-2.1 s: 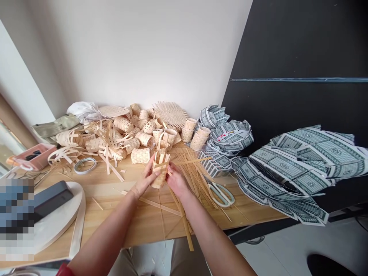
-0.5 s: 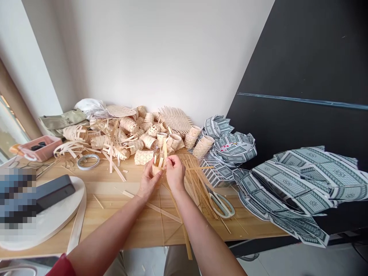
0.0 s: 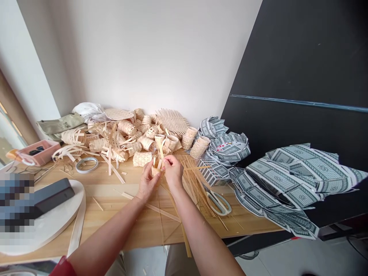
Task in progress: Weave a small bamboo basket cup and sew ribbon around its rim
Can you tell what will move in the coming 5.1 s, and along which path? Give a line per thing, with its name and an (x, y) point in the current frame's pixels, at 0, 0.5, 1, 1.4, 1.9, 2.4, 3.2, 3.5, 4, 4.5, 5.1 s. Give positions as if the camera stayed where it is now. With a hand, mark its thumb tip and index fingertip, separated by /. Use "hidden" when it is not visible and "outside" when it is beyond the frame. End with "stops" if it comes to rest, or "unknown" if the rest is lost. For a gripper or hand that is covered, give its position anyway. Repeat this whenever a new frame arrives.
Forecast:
small unfinished woven bamboo cup: (158, 166) (158, 170) (157, 172) (156, 173) (156, 173) (152, 169) (155, 172) (153, 166) (158, 164) (154, 171) (149, 170)
left hand: (159, 172)/(154, 160) (160, 172)/(155, 160) (162, 174)/(159, 161) (161, 170)/(157, 159) (157, 168)/(153, 160) (149, 164)/(147, 160) (153, 166)/(152, 163) (153, 163)/(149, 157) (156, 166)/(153, 157) (150, 163)/(142, 152) (147, 162)/(140, 154)
right hand: (164, 159)/(163, 161) (165, 164)/(162, 163) (164, 169)/(161, 164) (162, 169)/(158, 162) (166, 166)/(161, 161) (162, 162)/(160, 159) (165, 164)/(164, 167) (162, 165)/(162, 157) (156, 170)/(157, 158) (158, 171)/(154, 163) (157, 170)/(156, 166)

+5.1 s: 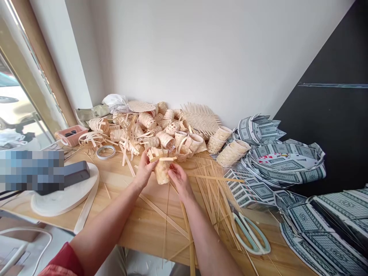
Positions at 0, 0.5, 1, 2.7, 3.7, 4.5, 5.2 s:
small unfinished woven bamboo cup: (160, 168) (167, 175) (167, 177) (161, 172) (162, 173) stops
scissors with white and mint handles: (246, 227) (246, 227) (246, 227) hidden (175, 190) (171, 183) (172, 183)
left hand: (159, 159)/(154, 148) (168, 167)/(162, 153) (168, 169)/(164, 155) (160, 163)/(157, 154) (161, 162)/(156, 155) (163, 163)/(158, 155) (162, 163)/(161, 157)
right hand: (169, 170)/(169, 165) (175, 167)/(174, 170) (175, 167)/(177, 172) unknown

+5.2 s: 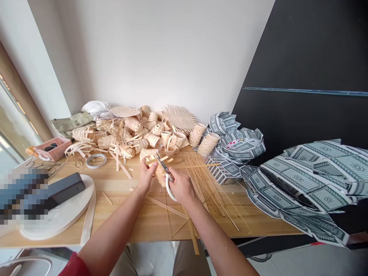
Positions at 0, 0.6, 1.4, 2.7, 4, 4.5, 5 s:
small unfinished woven bamboo cup: (160, 171) (159, 169) (163, 178) (166, 185) (164, 184) (164, 183) (164, 180)
scissors with white and mint handles: (168, 176) (199, 176) (227, 199) stops
left hand: (157, 162)/(154, 157) (155, 161)/(152, 155) (162, 168)/(160, 158) (169, 171)/(167, 166) (168, 170)/(162, 167) (167, 171)/(161, 166) (166, 171)/(161, 161)
right hand: (166, 177)/(167, 176) (193, 177)/(195, 173) (191, 178)/(186, 173) (173, 171)/(172, 173) (169, 173)/(170, 171) (169, 170)/(171, 171) (167, 168)/(167, 169)

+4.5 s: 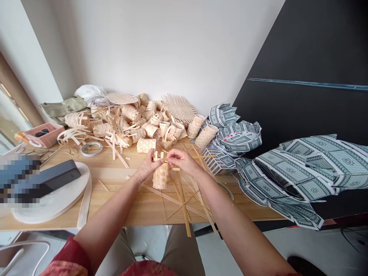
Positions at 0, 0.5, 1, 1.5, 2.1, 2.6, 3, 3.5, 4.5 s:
small unfinished woven bamboo cup: (160, 172) (161, 169) (161, 165) (161, 159) (164, 161) (162, 161) (161, 163) (163, 165) (164, 163)
left hand: (164, 160)/(158, 156) (163, 160)/(158, 151) (160, 154)/(158, 146) (166, 159)/(151, 138) (167, 162)/(162, 148) (165, 160)/(159, 146) (166, 161)/(162, 147) (165, 161)/(163, 152) (166, 158)/(161, 154)
right hand: (166, 159)/(168, 161) (164, 157)/(164, 158) (165, 159)/(166, 151) (167, 155)/(165, 156) (170, 159)/(166, 156) (173, 161)/(170, 161) (166, 158)/(164, 160) (169, 156)/(167, 158) (171, 151)/(169, 151)

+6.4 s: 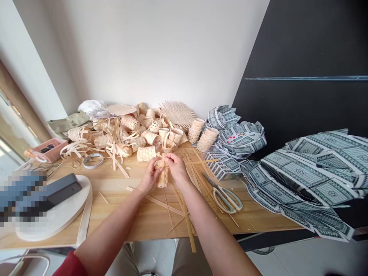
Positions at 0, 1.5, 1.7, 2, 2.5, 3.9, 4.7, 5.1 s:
small unfinished woven bamboo cup: (162, 172) (159, 166) (161, 166) (164, 166) stops
left hand: (163, 168)/(160, 159) (156, 161)/(154, 161) (156, 161)/(153, 164) (158, 163)/(155, 166) (162, 166)/(162, 167) (164, 169)/(163, 165) (164, 169)/(159, 160) (164, 170)/(159, 154)
right hand: (166, 158)/(163, 159) (164, 163)/(162, 160) (163, 161)/(162, 156) (166, 162)/(165, 158) (173, 157)/(165, 154) (175, 161)/(166, 158) (173, 164)/(169, 155) (172, 164)/(168, 153)

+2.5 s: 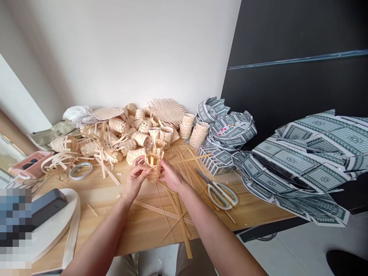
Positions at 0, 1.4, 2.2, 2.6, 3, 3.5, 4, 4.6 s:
left hand: (150, 170)/(150, 171) (153, 173)/(152, 168) (152, 173)/(146, 164) (152, 175)/(147, 157) (151, 174)/(148, 161) stops
right hand: (160, 159)/(153, 157) (163, 162)/(155, 160) (161, 167)/(157, 157) stops

